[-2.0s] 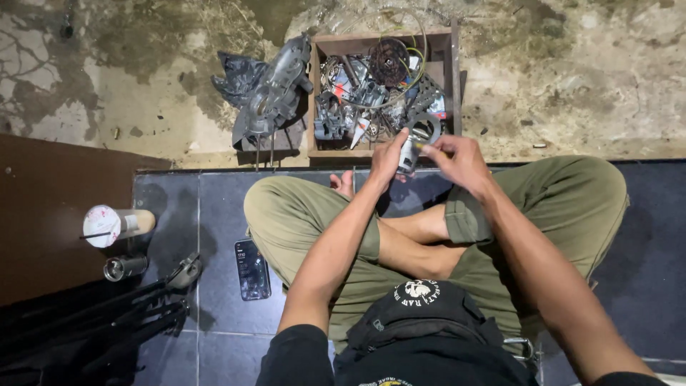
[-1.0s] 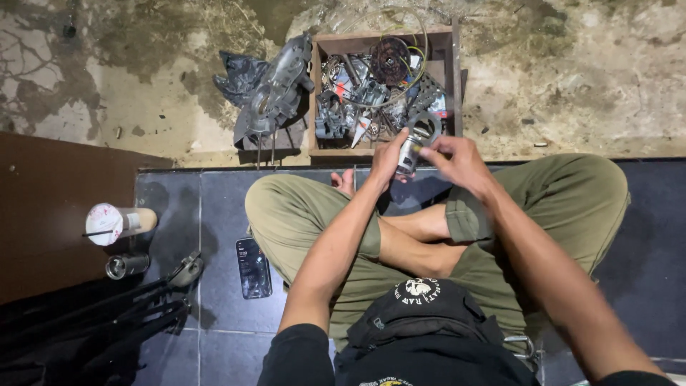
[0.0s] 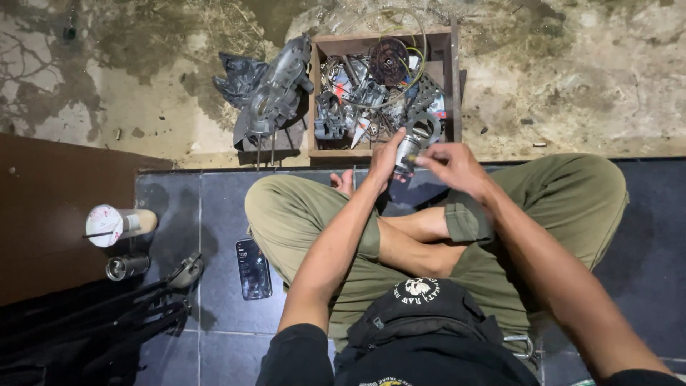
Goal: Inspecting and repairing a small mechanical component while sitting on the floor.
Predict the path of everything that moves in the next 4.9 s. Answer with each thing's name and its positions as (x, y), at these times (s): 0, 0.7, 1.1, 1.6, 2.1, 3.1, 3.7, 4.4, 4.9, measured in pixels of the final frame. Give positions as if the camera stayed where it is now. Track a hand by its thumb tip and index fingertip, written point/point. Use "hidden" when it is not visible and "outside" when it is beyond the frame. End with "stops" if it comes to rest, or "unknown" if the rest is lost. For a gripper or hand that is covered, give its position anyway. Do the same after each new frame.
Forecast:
small yellowish strip of sandpaper: (414, 159) (415, 152) (420, 143) (420, 143) (419, 145) (418, 148) (412, 161) stops
right hand: (418, 160)/(420, 164) (420, 155)/(422, 159) (425, 149)/(429, 151) (424, 149)/(427, 151) (424, 150)/(426, 153) (423, 152)/(426, 155) (417, 163)/(420, 164) (417, 165)/(419, 166) (421, 159)/(424, 160)

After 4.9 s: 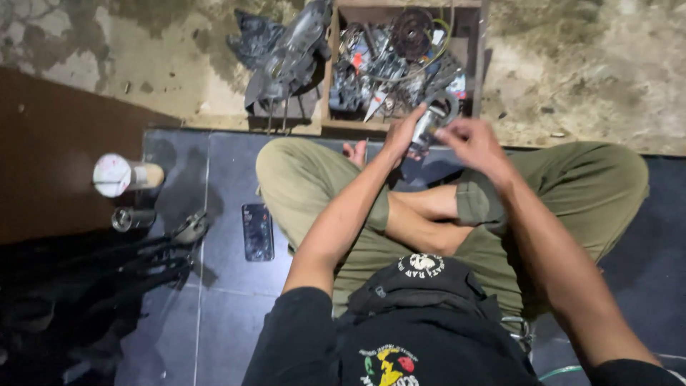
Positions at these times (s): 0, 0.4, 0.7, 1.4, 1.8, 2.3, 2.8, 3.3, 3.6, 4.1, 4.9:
left hand: (443, 104)/(434, 126) (439, 103)/(430, 125) (430, 103)/(428, 123) (427, 101)/(426, 125) (427, 102)/(427, 126) (428, 101)/(428, 124) (427, 102)/(426, 124) (431, 104)/(430, 124) (447, 106)/(439, 126) (440, 106)/(439, 131) (437, 106)/(433, 129)

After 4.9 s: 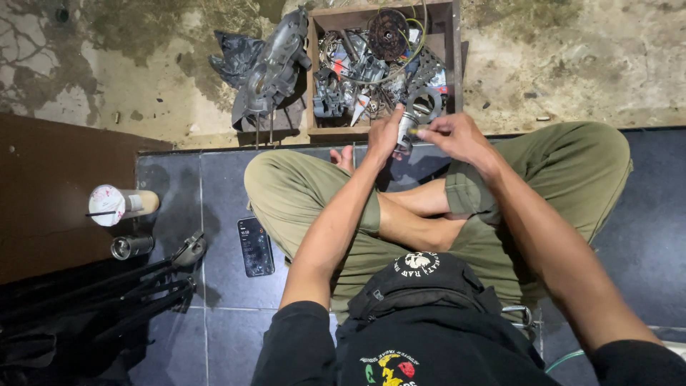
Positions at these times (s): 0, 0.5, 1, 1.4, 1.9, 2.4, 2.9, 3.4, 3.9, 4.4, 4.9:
small yellowish strip of sandpaper: (414, 132) (415, 127) (417, 121) (413, 137) (412, 132) (416, 121) (417, 124) (412, 130) (411, 134) (414, 125) (417, 118)
right hand: (420, 136)/(426, 138) (419, 130)/(425, 133) (422, 124)/(427, 130) (418, 140)/(423, 142) (418, 135)/(423, 139) (420, 124)/(429, 130) (416, 126)/(424, 132) (416, 133)/(421, 137) (417, 138)/(422, 139) (417, 129)/(425, 133) (422, 121)/(427, 125)

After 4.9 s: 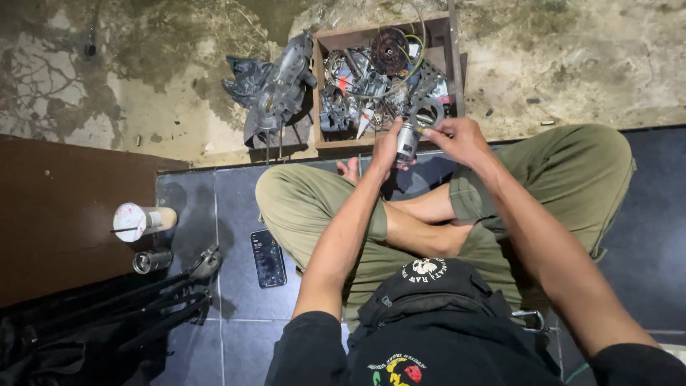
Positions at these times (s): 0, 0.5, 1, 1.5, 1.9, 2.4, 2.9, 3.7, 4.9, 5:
small yellowish strip of sandpaper: (420, 130) (413, 143) (418, 133) (416, 140) (419, 131) (416, 136) (414, 146) (418, 134) (419, 129) (414, 143)
right hand: (425, 133)/(431, 136) (418, 146)/(425, 150) (422, 136)/(427, 139) (420, 142)/(426, 145) (423, 137)/(429, 138) (420, 139)/(428, 145) (419, 144)/(427, 148) (421, 136)/(430, 140) (424, 133)/(431, 137) (419, 146)/(425, 148)

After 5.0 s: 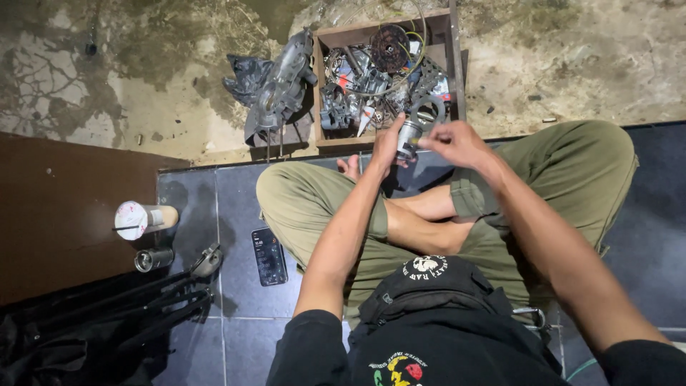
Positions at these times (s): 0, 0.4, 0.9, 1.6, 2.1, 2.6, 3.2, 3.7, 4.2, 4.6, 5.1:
silver metal piston: (408, 139) (409, 139) (410, 141) (410, 142) (412, 137) (415, 125) (416, 127) stops
small yellowish strip of sandpaper: (415, 140) (420, 129) (418, 135) (419, 132) (420, 131) (421, 127) (418, 131) (418, 133) (416, 139) (423, 124) (421, 126)
left hand: (406, 114)/(411, 136) (408, 114)/(413, 135) (416, 115)/(415, 135) (412, 115)/(411, 132) (412, 109)/(411, 128) (409, 99)/(414, 118) (414, 101)/(417, 123) (409, 102)/(414, 125) (405, 106)/(410, 125) (407, 104)/(420, 127) (410, 103)/(416, 124)
right hand: (419, 144)/(426, 146) (421, 132)/(429, 136) (421, 136)/(426, 140) (420, 134)/(427, 136) (424, 133)/(431, 136) (422, 129)/(427, 132) (422, 133)/(427, 134) (422, 136)/(425, 135) (419, 141)/(424, 142) (427, 128)/(431, 134) (425, 130)/(429, 135)

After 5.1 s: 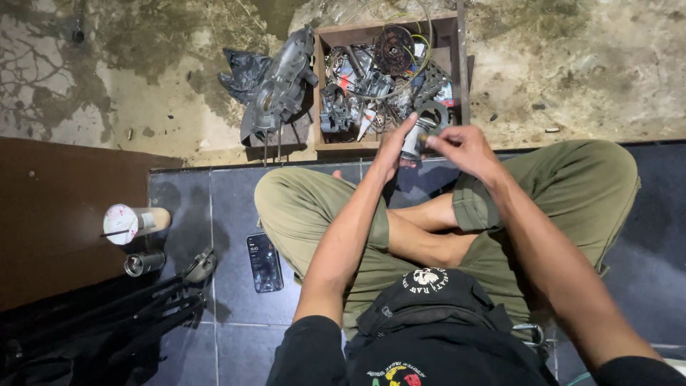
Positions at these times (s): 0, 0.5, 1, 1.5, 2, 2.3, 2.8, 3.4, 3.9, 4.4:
left hand: (414, 113)/(418, 134) (413, 114)/(417, 133) (414, 116)/(417, 136) (409, 115)/(416, 136) (414, 119)/(419, 139) (414, 119)/(417, 139) (424, 125)/(420, 143) (407, 117)/(411, 140) (420, 127)/(416, 142) (405, 119)/(410, 138)

